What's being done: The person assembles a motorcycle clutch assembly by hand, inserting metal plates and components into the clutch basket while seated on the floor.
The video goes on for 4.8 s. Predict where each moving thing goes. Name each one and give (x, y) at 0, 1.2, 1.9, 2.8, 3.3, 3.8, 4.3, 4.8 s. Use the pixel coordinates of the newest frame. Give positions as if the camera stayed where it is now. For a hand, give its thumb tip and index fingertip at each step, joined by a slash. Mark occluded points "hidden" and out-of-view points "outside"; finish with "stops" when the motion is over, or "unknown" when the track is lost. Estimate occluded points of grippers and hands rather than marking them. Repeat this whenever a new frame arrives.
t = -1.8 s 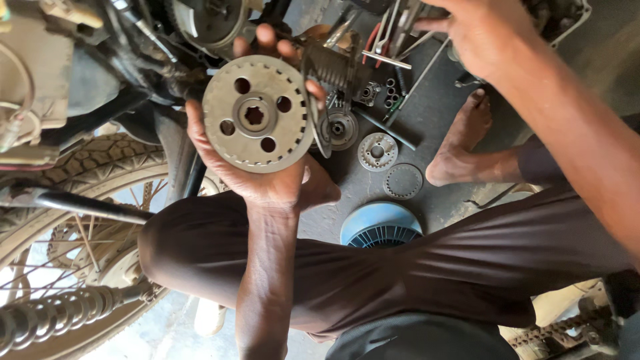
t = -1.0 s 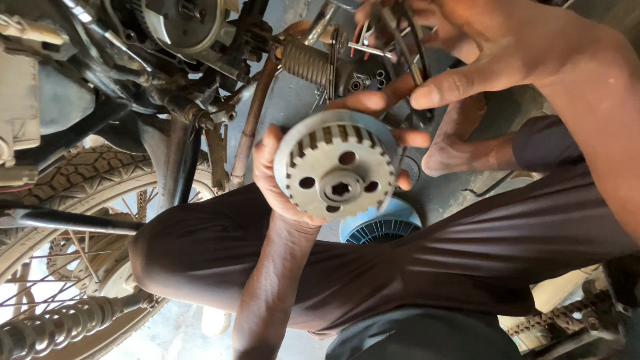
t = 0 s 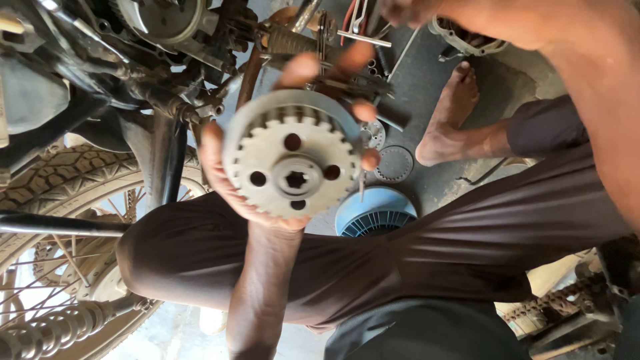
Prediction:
round splined metal clutch hub: (294, 163) (176, 142) (178, 149) (214, 135) (220, 126) (219, 126) (232, 128) (249, 127)
bunch of dark friction plates: (345, 85) hidden hidden (261, 63) (275, 50) (273, 52) (282, 56) (299, 57)
bunch of thin steel clutch plates: (362, 175) (270, 150) (266, 156) (296, 140) (303, 134) (300, 133) (310, 136) (325, 130)
thin toothed steel ring plate: (394, 163) (388, 165) (394, 166) (367, 135) (314, 74) (318, 70) (344, 95) (343, 108)
left hand: (207, 131)/(309, 87) (95, 179)/(126, 139) (90, 170)/(138, 118) (117, 142)/(186, 59) (121, 127)/(191, 51) (123, 127)/(193, 55) (138, 125)/(212, 49) (164, 118)/(229, 50)
right hand: (391, 52)/(378, 40) (398, 153)/(393, 145) (401, 150)/(399, 137) (349, 53)/(339, 52) (351, 47)/(344, 45) (363, 50)/(352, 49) (382, 101)/(373, 67) (374, 125)/(353, 94)

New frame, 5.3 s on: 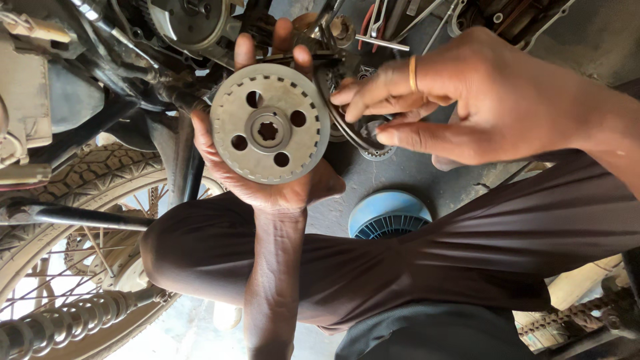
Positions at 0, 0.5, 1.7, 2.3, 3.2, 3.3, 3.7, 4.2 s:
round splined metal clutch hub: (269, 127) (221, 147) (229, 144) (272, 149) (324, 164) (325, 166) (320, 157) (322, 154)
bunch of dark friction plates: (295, 58) (269, 53) (268, 58) (345, 72) (391, 93) (391, 96) (374, 86) (377, 82)
bunch of thin steel clutch plates: (338, 115) (310, 132) (314, 121) (351, 138) (389, 168) (387, 169) (382, 156) (383, 152)
left hand: (192, 114)/(251, 54) (145, 134)/(186, 69) (143, 130)/(197, 55) (175, 112)/(276, 45) (238, 124)/(354, 86) (237, 123)/(353, 88) (238, 120)/(346, 72) (240, 122)/(345, 69)
right hand: (393, 133)/(360, 105) (377, 96)/(374, 9) (345, 107)/(332, 14) (451, 125)/(401, 4) (455, 136)/(352, 58) (450, 139)/(353, 64) (445, 120)/(363, 35) unknown

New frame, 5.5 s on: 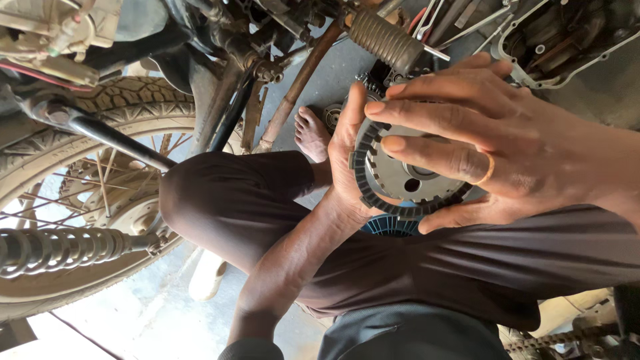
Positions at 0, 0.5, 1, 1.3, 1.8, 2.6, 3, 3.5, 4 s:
round splined metal clutch hub: (412, 160) (416, 152) (397, 145) (369, 128) (338, 114) (333, 112) (334, 112) (336, 115) (397, 125)
bunch of dark friction plates: hidden hidden (448, 80) (419, 55) (388, 33) (386, 30) (383, 32) (383, 36) hidden
bunch of thin steel clutch plates: hidden hidden (450, 171) (438, 138) (416, 111) (422, 112) (413, 118) (412, 115) hidden
dark segmented friction plate: (412, 160) (409, 147) (394, 134) (369, 119) (341, 106) (336, 105) (337, 106) (339, 110) (389, 124)
thin toothed steel ring plate: hidden hidden hidden hidden hidden (425, 116) (452, 98) (531, 34) (425, 108)
left hand: (358, 88)/(407, 105) (348, 90)/(412, 99) (310, 82)/(434, 61) (268, 78)/(403, 23) (242, 72)/outside (230, 62)/outside (234, 61)/outside (243, 76)/(360, 1) (304, 78)/(405, 58)
right hand: (439, 236)/(396, 156) (434, 220)/(390, 157) (458, 142)/(479, 24) (500, 50)/(496, 39) (432, 165)/(429, 145) (456, 160)/(446, 142) (494, 123)/(476, 112) outside/(602, 8) (508, 80)/(486, 80)

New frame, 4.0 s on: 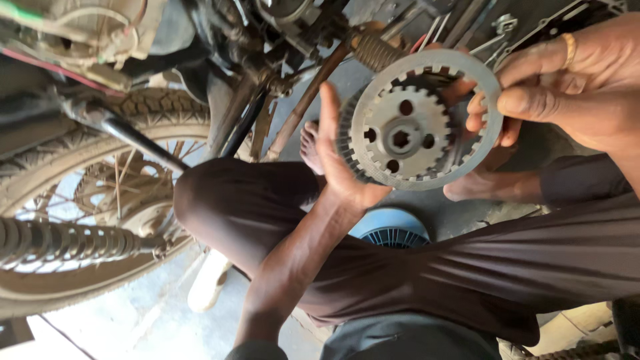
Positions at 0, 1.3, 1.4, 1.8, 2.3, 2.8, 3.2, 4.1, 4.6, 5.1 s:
thin toothed steel ring plate: (426, 120) (394, 133) (395, 133) (398, 136) (396, 132) (395, 129) (395, 127) (403, 126) stops
left hand: (316, 88)/(408, 75) (320, 93)/(386, 93) (320, 95)/(388, 91) (319, 97)/(385, 91) (318, 95)/(380, 92) (318, 94)/(383, 89) (317, 95)/(384, 89) (322, 91)/(391, 90) (325, 92)/(387, 91) (334, 91)/(402, 90)
right hand: (501, 96)/(481, 96) (400, 205)/(419, 93) (405, 204)/(421, 96) (419, 207)/(418, 98) (409, 202)/(417, 96) (402, 201)/(415, 90) (397, 200)/(414, 89) (408, 199)/(405, 94) (409, 200)/(400, 96) (405, 196)/(408, 92)

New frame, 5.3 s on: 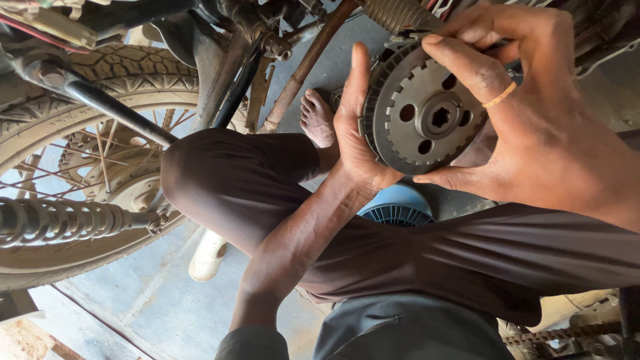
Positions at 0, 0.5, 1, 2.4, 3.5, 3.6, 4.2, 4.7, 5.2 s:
round splined metal clutch hub: (435, 113) (433, 112) (416, 105) (405, 101) (407, 99) (411, 98) (406, 105) (399, 98) (394, 99)
bunch of thin steel clutch plates: hidden hidden hidden (467, 128) hidden hidden (478, 114) (471, 111) (462, 136)
thin toothed steel ring plate: (431, 108) (423, 104) (411, 97) (402, 94) hidden hidden hidden hidden hidden
dark segmented friction plate: hidden hidden hidden (506, 38) (402, 94) (407, 95) (403, 99) (398, 92) (394, 91)
left hand: (351, 59)/(432, 59) (351, 61)/(423, 57) (313, 54)/(439, 30) (290, 50)/outside (301, 58)/(407, 49) (304, 59)/(405, 48) (297, 66)/(397, 63) (289, 70)/(379, 58) (287, 66)/(383, 41)
right hand: (423, 179)/(432, 54) (426, 177)/(430, 53) (465, 127)/(493, 3) (529, 56)/(521, 28) (439, 184)/(416, 155) (423, 187)/(394, 186) (462, 167)/(455, 57) (461, 147)/(453, 62) (473, 122)/(473, 16)

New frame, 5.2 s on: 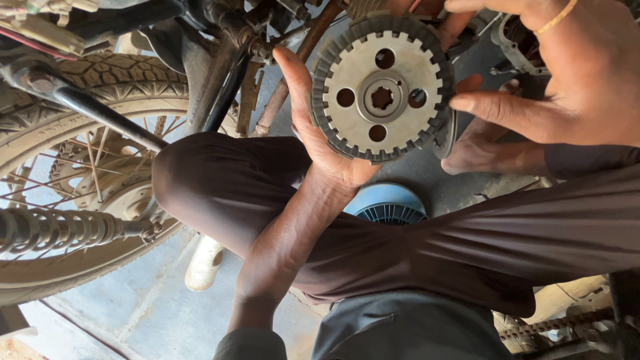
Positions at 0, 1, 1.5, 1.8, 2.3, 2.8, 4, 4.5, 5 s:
round splined metal clutch hub: (381, 96) (381, 94) (388, 92) (387, 91) (372, 86) (358, 82) (362, 81) (367, 87) (410, 105)
bunch of thin steel clutch plates: (449, 130) (450, 124) (449, 120) (448, 120) (441, 106) (432, 99) (436, 111) (437, 120) hidden
dark segmented friction plate: (381, 88) (381, 88) (386, 86) (385, 85) (371, 81) (359, 77) (361, 77) (366, 81) (403, 101)
thin toothed steel ring plate: hidden hidden hidden hidden hidden (435, 99) (482, 69) (517, 65) (438, 89)
left hand: (276, 66)/(368, 39) (276, 62)/(372, 35) (280, 62)/(374, 39) (280, 58)/(375, 34) (270, 55)/(370, 20) (250, 48)/outside (261, 50)/outside (259, 48)/outside (315, 61)/(410, 61)
right hand: (458, 115)/(450, 10) (460, 88)/(461, 47) (460, 97)/(461, 49) (462, 89)/(462, 53) (478, 74)/(478, 33) (460, 125)/(450, 103) (518, 37)/(509, 31) outside/(531, 22) (493, 19)/(480, 34)

